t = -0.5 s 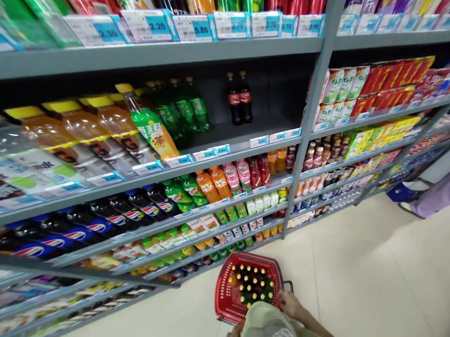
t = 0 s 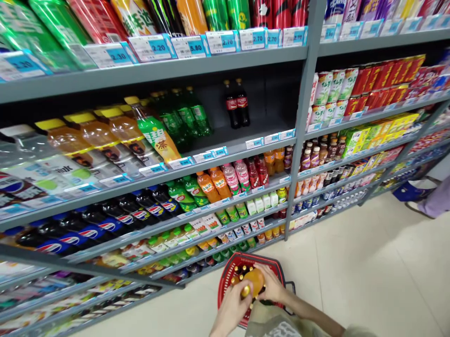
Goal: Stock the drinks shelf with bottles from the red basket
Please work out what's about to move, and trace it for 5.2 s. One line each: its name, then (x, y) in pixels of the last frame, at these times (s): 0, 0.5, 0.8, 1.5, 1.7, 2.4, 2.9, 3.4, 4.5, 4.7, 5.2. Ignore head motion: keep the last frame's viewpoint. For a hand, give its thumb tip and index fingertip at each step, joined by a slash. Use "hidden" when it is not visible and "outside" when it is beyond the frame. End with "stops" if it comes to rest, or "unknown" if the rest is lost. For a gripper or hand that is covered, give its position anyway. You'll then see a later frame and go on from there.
orange soda bottle with yellow cap: (253, 283) (251, 278) (246, 261) (227, 270) (219, 279) (225, 272) (231, 281) (231, 286) (230, 308) (230, 309) (224, 314)
left hand: (250, 302)/(256, 294) (248, 267)/(247, 257) (239, 264)/(239, 253) (213, 312)/(219, 298) (208, 314)/(213, 305) (219, 301)/(230, 279) (223, 308)/(213, 294) (218, 312)/(205, 304) outside/(225, 315) (213, 332)/(227, 318) (217, 318)/outside

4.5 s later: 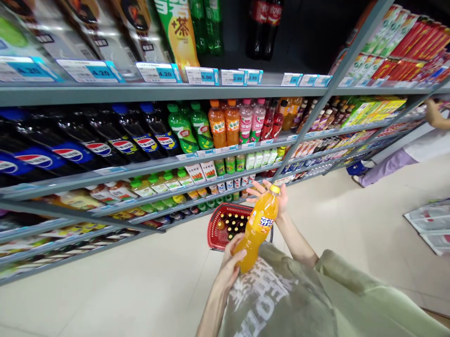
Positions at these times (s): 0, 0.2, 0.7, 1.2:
orange soda bottle with yellow cap: (258, 227) (255, 229) (249, 234) (246, 235)
left hand: (245, 250)/(243, 237) (241, 245)/(244, 239) (235, 239)/(251, 253) (236, 245)/(247, 253)
right hand: (282, 183)/(260, 182) (278, 179)/(258, 179) (280, 179)/(257, 178) (272, 182)/(252, 180)

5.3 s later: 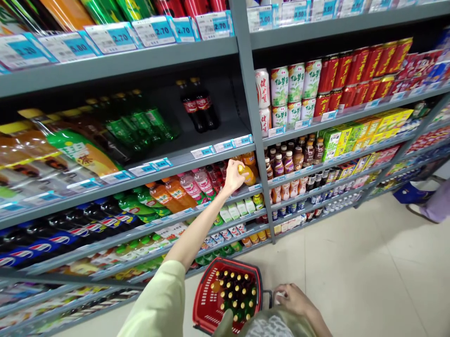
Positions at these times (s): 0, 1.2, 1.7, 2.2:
left hand: (246, 174)/(244, 168) (246, 160)/(242, 157) (248, 157)/(245, 155) (250, 161)/(245, 157)

